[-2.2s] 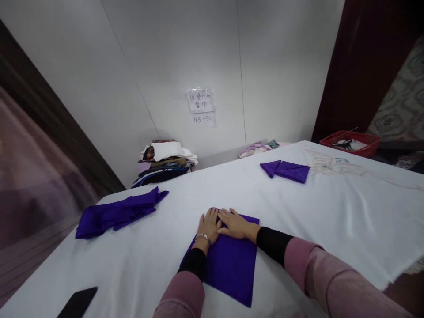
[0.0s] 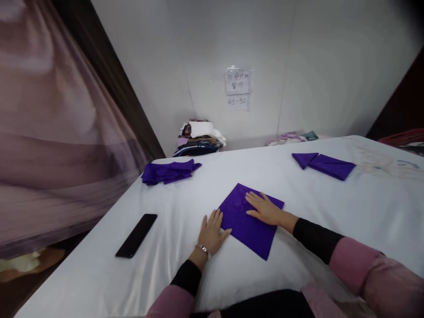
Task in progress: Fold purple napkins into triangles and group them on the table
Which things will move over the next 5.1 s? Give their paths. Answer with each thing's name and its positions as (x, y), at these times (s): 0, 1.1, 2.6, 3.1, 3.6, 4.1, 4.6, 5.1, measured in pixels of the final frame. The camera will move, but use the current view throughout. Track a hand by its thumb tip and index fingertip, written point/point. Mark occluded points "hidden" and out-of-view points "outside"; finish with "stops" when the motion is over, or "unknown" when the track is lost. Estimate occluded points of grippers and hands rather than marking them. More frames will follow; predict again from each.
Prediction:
purple napkin: (249, 220) (252, 218) (253, 219) (253, 219) (253, 219) (251, 218) (249, 213) (245, 207)
left hand: (231, 228)/(224, 213) (218, 219)/(216, 216) (223, 218)/(222, 209) (237, 217)/(228, 205) (234, 221)/(230, 206) (235, 234)/(238, 229) (234, 222)/(236, 227) (231, 213)/(229, 207)
right hand: (248, 213)/(244, 198) (244, 188)/(243, 184) (236, 207)/(232, 196) (242, 201)/(240, 190) (275, 209)/(268, 198) (276, 233)/(263, 225) (270, 235)/(256, 225) (254, 202)/(251, 200)

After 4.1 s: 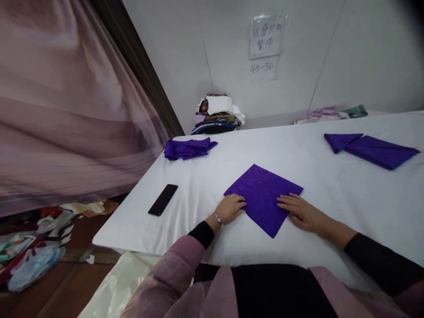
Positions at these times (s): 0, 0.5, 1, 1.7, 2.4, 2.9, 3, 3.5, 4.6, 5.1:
purple napkin: (263, 198) (262, 193) (258, 188) (256, 185) (257, 186) (256, 189) stops
left hand: (246, 210)/(248, 206) (245, 200)/(247, 204) (243, 191)/(241, 186) (233, 192)/(229, 183) (227, 197)/(227, 189) (229, 199)/(230, 192) (236, 194)/(236, 188) (262, 189)/(257, 178) (261, 190)/(258, 176) (248, 193)/(243, 182)
right hand: (289, 215)/(275, 206) (281, 216)/(268, 205) (269, 183)/(266, 181) (266, 177)/(263, 172) (266, 177)/(264, 172) (265, 179)/(264, 173) (265, 179)/(264, 173) (265, 178)/(265, 172) (249, 188)/(247, 174) (251, 187)/(249, 175)

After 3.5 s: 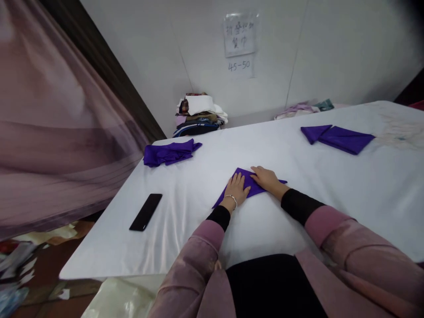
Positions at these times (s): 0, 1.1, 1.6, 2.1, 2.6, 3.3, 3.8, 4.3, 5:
left hand: (249, 187)/(244, 176) (249, 188)/(245, 174) (237, 192)/(230, 182) (215, 212)/(213, 207) (219, 219)/(221, 220) (252, 196)/(240, 181) unknown
right hand: (252, 175)/(251, 169) (237, 187)/(234, 173) (239, 186)/(236, 174) (239, 188)/(237, 174) (240, 192)/(234, 179) (240, 185)/(234, 175) (256, 175)/(252, 165) (267, 165)/(264, 159) (247, 191)/(242, 178)

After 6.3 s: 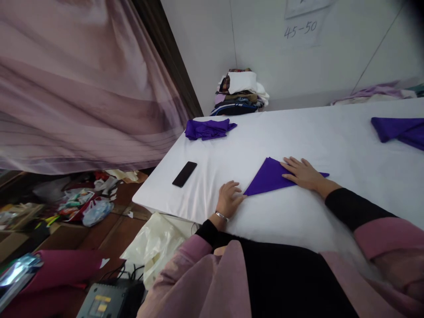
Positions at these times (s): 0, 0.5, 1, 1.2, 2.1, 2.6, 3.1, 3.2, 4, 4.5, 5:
purple napkin: (276, 176) (276, 176) (276, 176) (276, 176) (276, 176) (276, 176) (272, 176) (273, 179) (274, 188) (281, 175) (279, 175)
left hand: (242, 194)/(241, 191) (240, 194)/(242, 194) (277, 181)/(271, 168) (276, 181)/(270, 168) (280, 172)/(274, 159) (282, 175)/(273, 163) (269, 165)/(270, 166) (264, 166)/(267, 168) (249, 181)/(258, 180) (257, 176)/(255, 181) (256, 172)/(253, 182)
right hand: (284, 176)/(279, 163) (283, 176)/(279, 164) (281, 175)/(277, 162) (271, 176)/(269, 162) (272, 172)/(267, 159) (300, 163)/(296, 155) (297, 178)/(289, 169) (291, 188)/(280, 179) (282, 217)/(267, 213) (289, 163)/(288, 163) (288, 161)/(291, 158)

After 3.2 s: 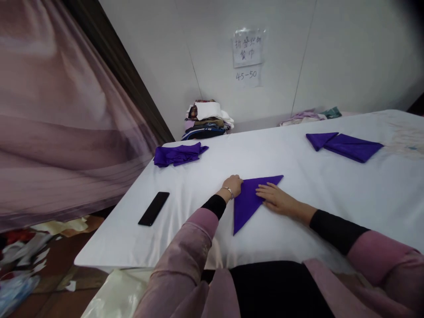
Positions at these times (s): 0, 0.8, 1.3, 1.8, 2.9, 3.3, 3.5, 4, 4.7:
purple napkin: (250, 196) (251, 205) (255, 191) stops
left hand: (240, 185)/(243, 185) (228, 203)/(236, 199) (234, 197)/(233, 202) (233, 193)/(231, 203) (232, 193)/(232, 201) (233, 195)/(232, 199) (233, 196)/(232, 199) (232, 196)/(231, 199) (232, 194)/(235, 186)
right hand: (265, 202)/(255, 195) (263, 234)/(249, 233) (258, 178)/(258, 179) (258, 176)/(260, 173) (259, 174)/(261, 174) (260, 175)/(261, 171) (261, 175)/(260, 172) (261, 175)/(262, 173) (263, 174)/(263, 176)

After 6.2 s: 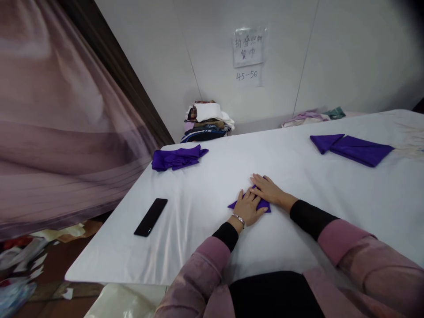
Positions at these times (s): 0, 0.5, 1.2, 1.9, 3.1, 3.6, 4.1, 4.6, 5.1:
purple napkin: (255, 200) (255, 200) (255, 200) (255, 200) (255, 198) (255, 192) (245, 189) (251, 193) (249, 194)
left hand: (267, 209)/(264, 193) (261, 213)/(249, 194) (239, 222)/(228, 207) (265, 208)/(250, 190) (251, 211)/(254, 193) (242, 198)/(250, 193) unknown
right hand: (250, 190)/(248, 179) (251, 191)/(249, 180) (251, 192)/(250, 180) (252, 189)/(249, 181) (256, 185)/(253, 176) (259, 185)/(254, 177) (263, 191)/(261, 193) (265, 197)/(278, 202) (259, 195)/(258, 185)

